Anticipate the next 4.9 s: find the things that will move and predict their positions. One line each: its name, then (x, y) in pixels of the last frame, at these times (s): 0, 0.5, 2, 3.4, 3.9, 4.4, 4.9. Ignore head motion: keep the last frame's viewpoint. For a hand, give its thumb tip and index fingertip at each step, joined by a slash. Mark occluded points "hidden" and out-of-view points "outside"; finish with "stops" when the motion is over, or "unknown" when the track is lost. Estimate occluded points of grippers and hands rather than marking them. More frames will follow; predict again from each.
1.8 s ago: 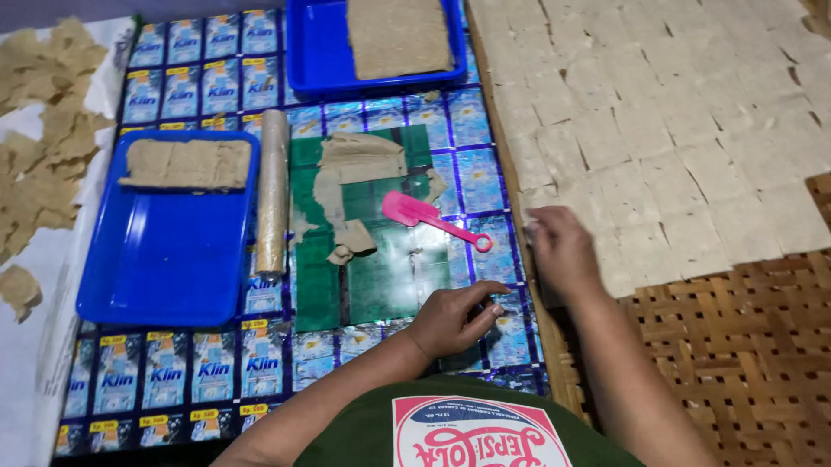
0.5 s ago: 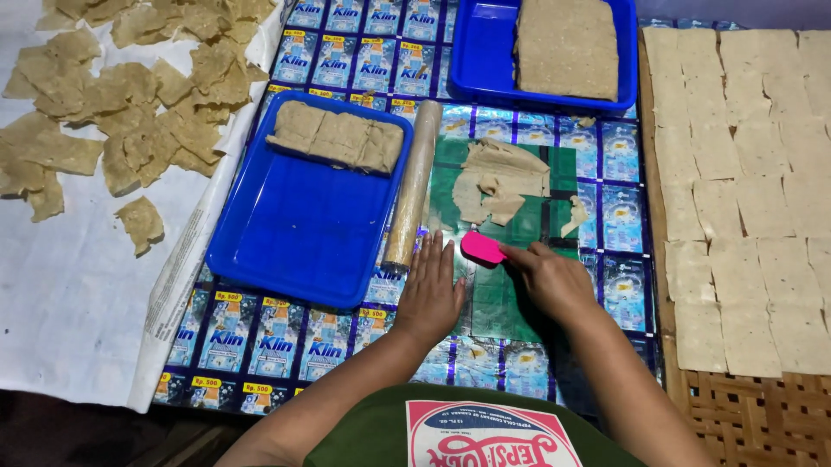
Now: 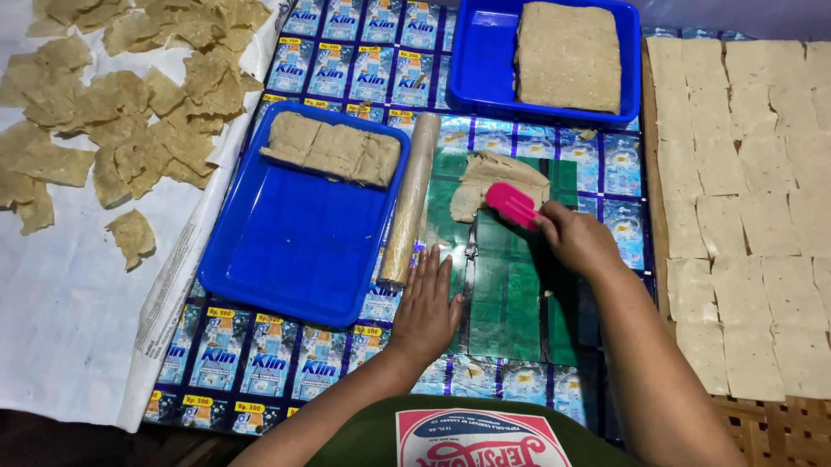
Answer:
pink plastic spatula: (522, 211) (566, 172) (511, 196) (521, 202) (543, 218) (461, 319) (436, 328)
plastic-wrapped rolling pin: (410, 198) (410, 198) (410, 198) (410, 198) (414, 189) (421, 199) (484, 191)
ragged piece of beige dough: (499, 184) (496, 184) (518, 187) (518, 189) (495, 195) (500, 190) (488, 172)
left hand: (458, 295)/(447, 258) (474, 291)/(482, 256) (489, 207)/(500, 160) (473, 201)/(492, 167) (423, 260)/(401, 208) (395, 257)/(378, 212) (458, 205)/(454, 175)
right hand: (540, 220)/(541, 219) (584, 179)/(582, 179) (525, 230)/(514, 200) (532, 238)/(526, 201) (558, 235)/(562, 234) (519, 269)/(534, 269) (539, 162)/(553, 172)

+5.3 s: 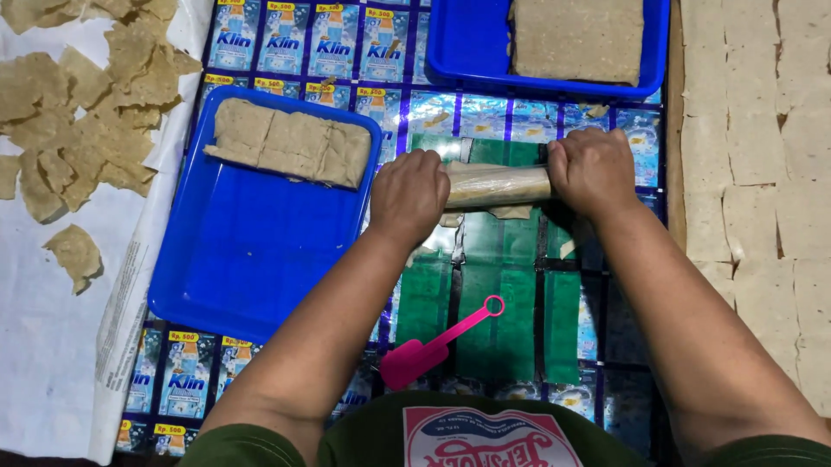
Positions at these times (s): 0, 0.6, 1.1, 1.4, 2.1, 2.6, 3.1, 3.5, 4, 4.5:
plastic-wrapped rolling pin: (493, 187) (498, 195) (493, 210) (489, 231) (495, 212) (490, 220) (489, 227) (511, 208) (490, 263) (484, 211)
ragged piece of beige dough: (496, 192) (495, 200) (494, 187) (494, 204) (496, 232) (493, 211) (517, 204) (512, 227) (494, 215) (485, 210)
left hand: (443, 169)/(433, 173) (441, 169)/(439, 152) (446, 208)/(437, 173) (442, 244)/(435, 210) (456, 178)/(442, 144) (453, 187)/(447, 150) (499, 198)/(519, 153) (540, 155)/(525, 109) (456, 266)/(445, 232) (442, 167)/(429, 131)
right hand: (550, 147)/(563, 164) (556, 162)/(555, 133) (546, 194)/(559, 158) (542, 229)/(560, 189) (544, 177)/(562, 139) (515, 250)/(528, 197) (522, 266)/(548, 234) (560, 231)/(596, 199) (514, 283)/(538, 239) (522, 169)/(528, 131)

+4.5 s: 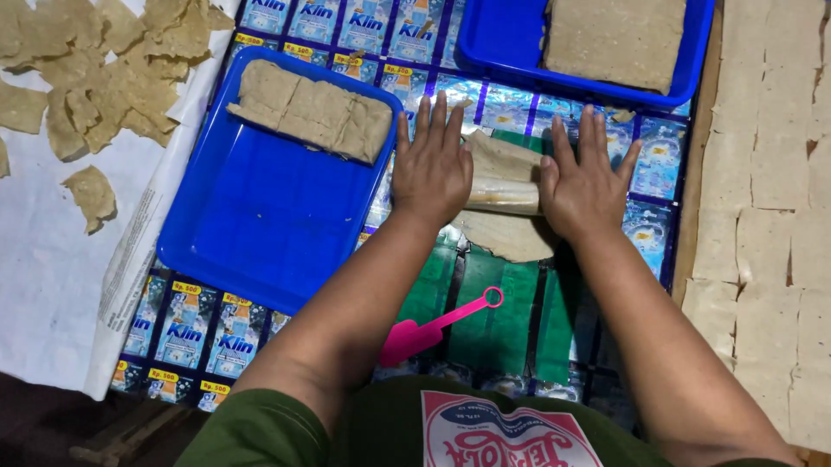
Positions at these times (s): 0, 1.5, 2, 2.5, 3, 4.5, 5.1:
pink plastic spatula: (432, 328) (432, 328) (432, 328) (432, 328) (429, 328) (560, 236) (536, 216)
plastic-wrapped rolling pin: (503, 196) (491, 251) (502, 191) (502, 185) (511, 222) (443, 191) (439, 185)
left hand: (467, 145)/(458, 107) (450, 257)/(451, 218) (470, 137)/(462, 97) (471, 139)/(466, 96) (451, 241)/(449, 203) (438, 269)/(423, 231) (439, 266)/(431, 226)
right hand: (548, 157)/(558, 119) (519, 273)/(556, 231) (549, 146)/(575, 107) (543, 146)/(558, 108) (448, 335)/(443, 303) (555, 255)/(569, 251) (528, 238)/(544, 229)

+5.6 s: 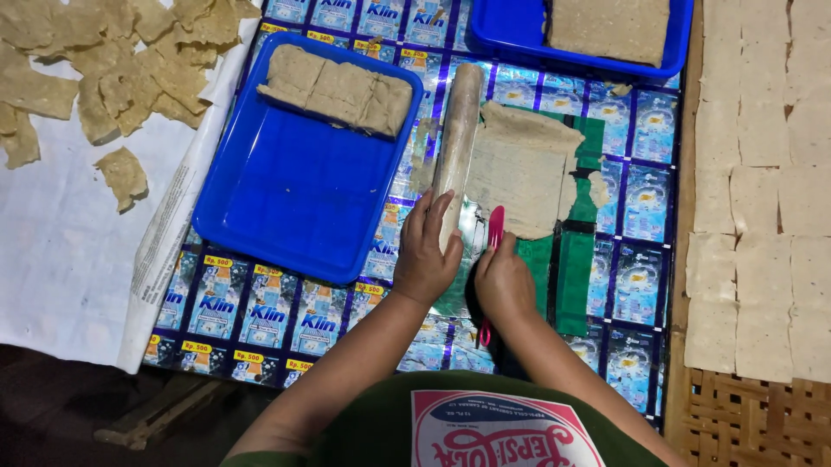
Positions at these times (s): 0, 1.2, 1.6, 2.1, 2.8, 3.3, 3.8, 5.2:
pink plastic spatula: (495, 236) (624, 192) (600, 217) (551, 213) (585, 191) (589, 176) (545, 167) (519, 202)
left hand: (457, 232)/(452, 193) (454, 236)/(435, 196) stops
right hand: (489, 252)/(499, 246) (623, 202)/(628, 191) (626, 232)/(616, 216) (569, 219)/(565, 216) (600, 218)/(597, 199) (596, 186)/(606, 180) (557, 173)/(558, 172) (533, 215)/(535, 207)

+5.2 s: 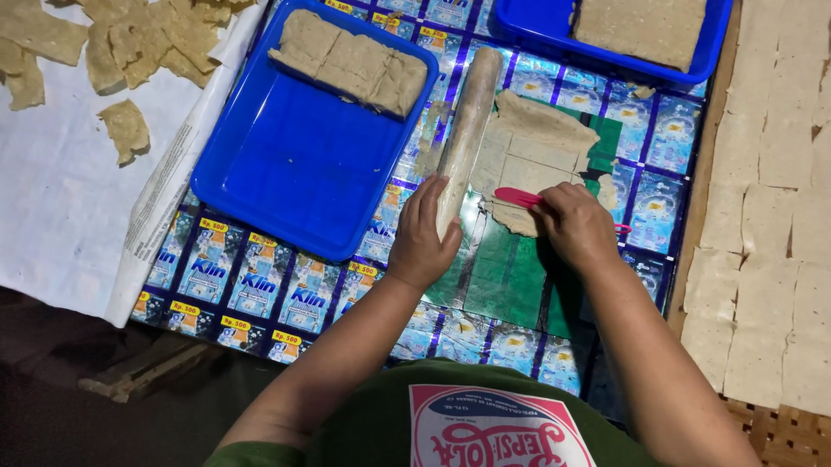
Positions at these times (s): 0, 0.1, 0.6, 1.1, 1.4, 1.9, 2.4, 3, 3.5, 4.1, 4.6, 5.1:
pink plastic spatula: (527, 200) (525, 200) (521, 220) (584, 240) (598, 238) (597, 240) (592, 216) (639, 222) stops
plastic-wrapped rolling pin: (465, 139) (465, 138) (467, 139) (466, 145) (469, 147) (477, 151) stops
thin square of dough: (532, 182) (532, 182) (532, 182) (532, 182) (532, 182) (532, 182) (536, 176) (532, 199) (637, 294) outside outside outside
left hand: (454, 221)/(446, 181) (455, 221)/(447, 181) (456, 223)/(449, 183) (455, 226)/(448, 187) (461, 226)/(453, 186) (521, 230)/(529, 199) (541, 188)/(532, 174) (521, 175)/(514, 166) (614, 283)/(594, 273) (636, 301)/(640, 275) (636, 303)/(643, 279) (637, 303)/(646, 280)
right hand: (540, 213)/(543, 205) (540, 213)/(542, 205) (538, 231)/(533, 224) (594, 264)/(592, 235) (602, 259)/(593, 235) (612, 263)/(597, 240) (606, 240)/(593, 225) (604, 203)/(562, 197) (699, 309)/(690, 301) outside outside outside

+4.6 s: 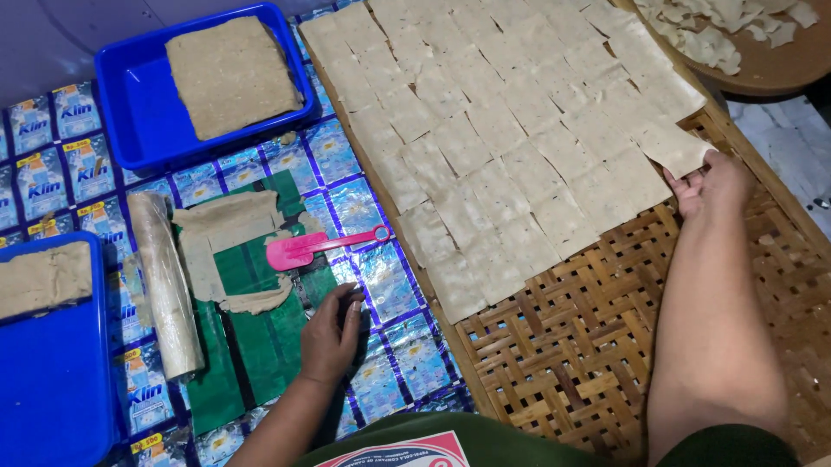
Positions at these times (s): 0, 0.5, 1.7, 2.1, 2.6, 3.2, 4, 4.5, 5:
pink plastic spatula: (316, 246) (316, 246) (312, 307) (303, 294) (263, 297) (263, 232) (295, 258) (295, 199) (262, 189)
ragged piece of beige dough: (225, 224) (225, 224) (225, 224) (225, 224) (225, 224) (248, 219) (264, 220) (259, 222) (272, 218)
left hand: (356, 307)/(351, 286) (356, 307)/(352, 286) (228, 335)/(212, 313) (220, 338)/(208, 317) (219, 334)/(207, 312) (223, 334)/(210, 313) stops
right hand: (715, 155)/(708, 154) (715, 162)/(710, 158) (352, 293)/(333, 292) (349, 281)/(322, 283) (310, 280)/(291, 288) (294, 241)/(293, 235) (305, 274)/(315, 253) (338, 216)/(317, 193) (293, 188)/(282, 184)

